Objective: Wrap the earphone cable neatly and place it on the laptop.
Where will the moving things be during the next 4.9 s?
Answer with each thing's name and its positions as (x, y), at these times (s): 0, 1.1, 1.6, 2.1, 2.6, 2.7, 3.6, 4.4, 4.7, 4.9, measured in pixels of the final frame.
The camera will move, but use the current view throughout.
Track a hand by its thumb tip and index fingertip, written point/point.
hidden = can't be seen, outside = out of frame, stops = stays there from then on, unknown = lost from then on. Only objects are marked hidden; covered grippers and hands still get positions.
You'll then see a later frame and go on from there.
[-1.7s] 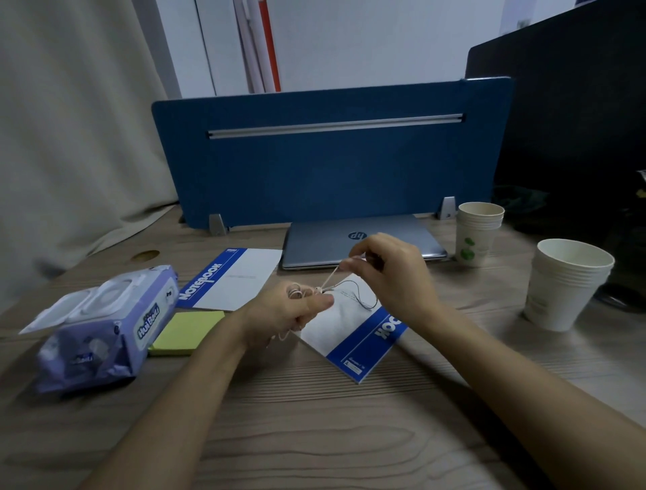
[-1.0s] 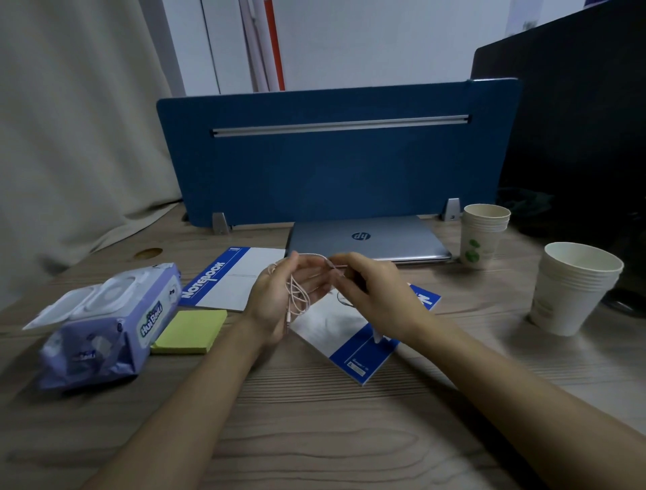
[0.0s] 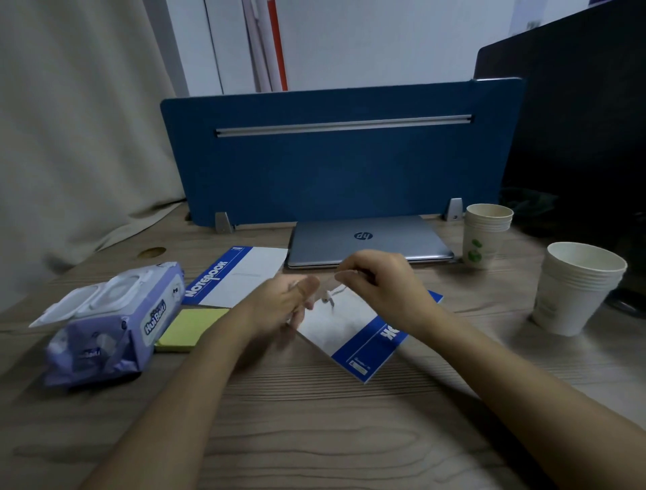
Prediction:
white wired earphones: (315, 293) (269, 271) (259, 296) (325, 294) (317, 287) (314, 283) (292, 285) (306, 273) (312, 272) (315, 274)
left hand: (321, 270)/(312, 307) (249, 234)/(269, 245) (232, 229)/(241, 257) (350, 288)/(331, 317) (314, 252)/(331, 267) (303, 247)/(324, 262) (265, 240)/(281, 256) (302, 258)/(305, 258) (303, 255)/(321, 252) (311, 257)/(320, 257)
right hand: (339, 272)/(337, 275) (319, 300)/(309, 297) (317, 317)/(314, 323) (341, 270)/(340, 272) (338, 268)/(339, 264) (335, 273)/(334, 267) (326, 281)/(324, 282) (319, 280)/(319, 280) (333, 267)/(337, 270) (341, 263)/(342, 265)

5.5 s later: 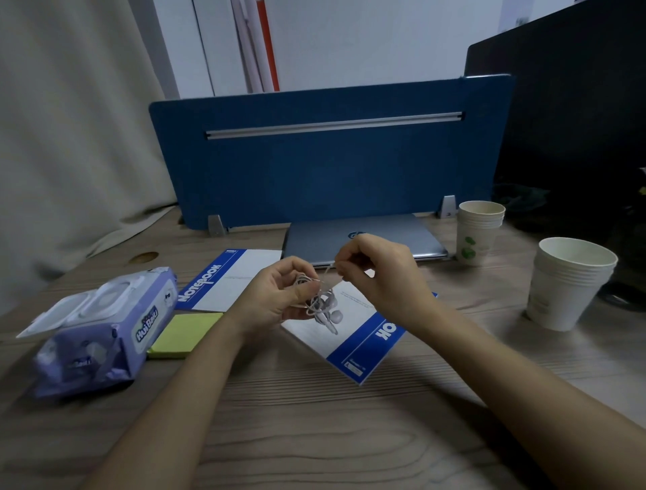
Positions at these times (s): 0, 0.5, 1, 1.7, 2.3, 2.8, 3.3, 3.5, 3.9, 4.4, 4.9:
white wired earphones: (320, 301) (320, 270) (314, 263) (315, 271) (331, 288) (330, 283) (326, 276) (329, 276) (334, 281) (331, 297) (355, 292)
left hand: (320, 284)/(320, 279) (300, 263)/(300, 259) (299, 249)/(292, 256) (309, 264)/(297, 268) (325, 279)/(321, 277) (325, 278)/(322, 267) (319, 269)/(316, 262) (318, 269)/(315, 263) (328, 277)/(320, 268) (325, 285)/(321, 277) (340, 289)/(340, 280)
right hand: (343, 261)/(344, 261) (342, 271)/(344, 272) (315, 289)/(317, 291) (327, 277)/(328, 279) (341, 270)/(337, 270) (339, 271)/(337, 271) (337, 271)/(335, 265) (336, 268)/(342, 255) (347, 266)/(349, 265) (336, 280)/(332, 280) (347, 261)/(351, 260)

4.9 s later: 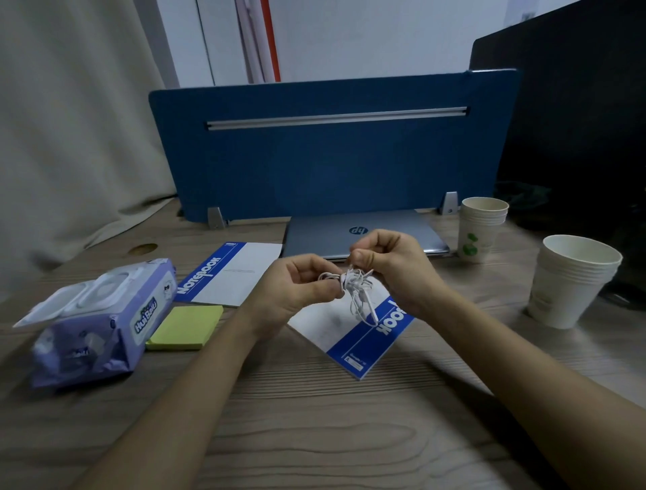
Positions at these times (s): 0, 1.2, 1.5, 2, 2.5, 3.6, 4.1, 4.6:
white wired earphones: (356, 287) (330, 262) (336, 266) (336, 269) (329, 265) (329, 261) (328, 263) (322, 270)
left hand: (342, 284)/(342, 275) (321, 256)/(322, 262) (325, 263)/(330, 262) (336, 272)/(341, 274) (323, 266)/(331, 275) (328, 265)/(336, 268) (324, 264)/(331, 267) (314, 275)/(318, 273)
right hand: (349, 256)/(354, 254) (338, 260)/(334, 256) (337, 268)/(339, 265) (340, 270)/(339, 271) (342, 268)/(340, 267) (338, 264)/(340, 264) (335, 270)/(339, 265) (353, 266)/(349, 261)

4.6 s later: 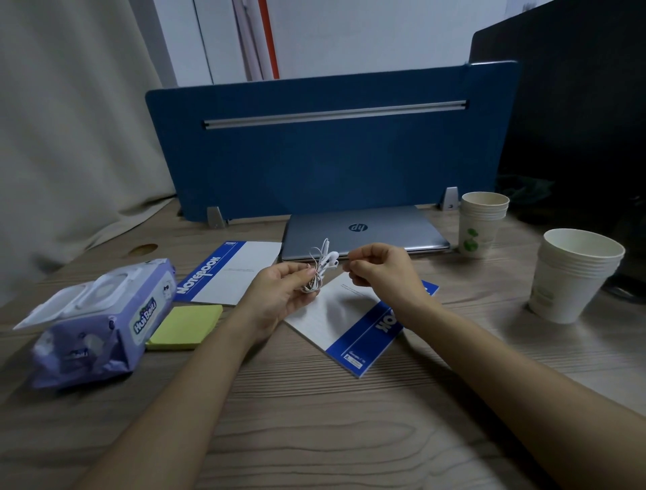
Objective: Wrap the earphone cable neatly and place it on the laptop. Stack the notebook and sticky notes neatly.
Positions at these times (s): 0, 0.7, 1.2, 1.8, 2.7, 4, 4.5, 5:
white wired earphones: (321, 268) (297, 274) (295, 263) (320, 237) (309, 234) stops
blue and white notebook: (355, 319) (355, 319) (355, 319) (355, 319) (359, 309) (296, 254) (307, 281) (297, 252)
left hand: (313, 272)/(317, 270) (283, 271)/(286, 265) (281, 264)/(284, 258) (309, 233)/(311, 232) (341, 304)/(317, 290) (254, 266)/(262, 264) (242, 259)/(245, 250) (247, 269)/(249, 261)
right hand: (352, 263)/(348, 259) (356, 263)/(350, 258) (361, 264)/(354, 259) (356, 268)/(349, 261) (379, 281)/(399, 268) (329, 289)/(321, 287) (372, 260)/(365, 271) (359, 259)/(351, 263)

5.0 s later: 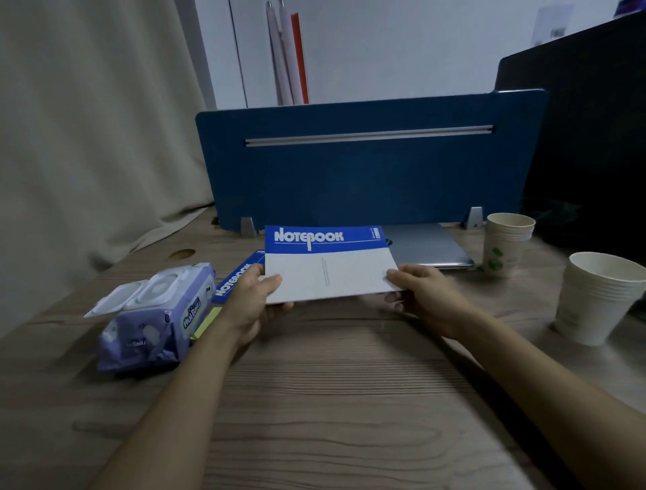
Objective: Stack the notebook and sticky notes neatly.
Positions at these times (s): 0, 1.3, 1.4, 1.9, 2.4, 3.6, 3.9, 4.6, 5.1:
blue and white notebook: (329, 263) (257, 266) (252, 265) (267, 271) (272, 274) (284, 254) stops
yellow sticky note pad: (206, 323) (206, 323) (206, 323) (206, 323) (206, 323) (206, 323) (206, 323) (206, 323) (248, 308)
left hand: (282, 275)/(284, 268) (233, 290)/(218, 283) (228, 290)/(213, 282) (253, 288)/(252, 298) (277, 295)/(238, 279) (260, 273)/(249, 264) (262, 271)/(248, 263) (248, 307)/(227, 300) (257, 313)/(247, 289)
right hand: (386, 272)/(378, 275) (334, 290)/(334, 273) (335, 290)/(335, 273) (339, 291)/(336, 276) (326, 297)/(324, 286) (309, 278)/(301, 271) (307, 277)/(301, 264) (334, 295)/(328, 273) (345, 302)/(338, 282)

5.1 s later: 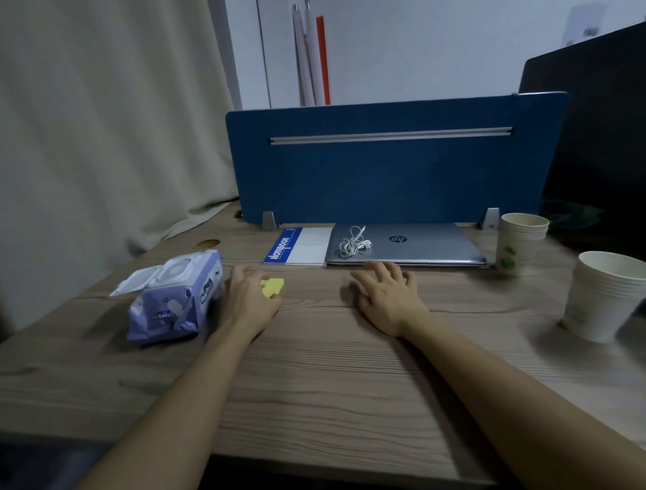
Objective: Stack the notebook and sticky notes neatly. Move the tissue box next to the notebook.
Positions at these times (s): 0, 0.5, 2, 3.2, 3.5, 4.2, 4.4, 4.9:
white wired earphones: (353, 243) (353, 243) (353, 243) (353, 243) (353, 243) (353, 243) (361, 233) (362, 243)
yellow sticky note pad: (271, 288) (295, 238) (305, 246) stops
purple tissue pack: (178, 295) (178, 295) (177, 289) (241, 246) (254, 235) stops
left hand: (276, 298)/(267, 276) (298, 247)/(291, 234) (212, 311)/(180, 277) (251, 259)/(237, 235) (263, 243)/(250, 223) (353, 241)/(337, 225) (368, 239)/(352, 224) (347, 247)/(356, 242)
right hand: (358, 292)/(353, 274) (360, 266)/(358, 253) (339, 320)/(342, 298) (340, 264)/(339, 254) (341, 256)/(337, 245) (394, 251)/(388, 234) (400, 251)/(393, 235) (380, 251)/(374, 237)

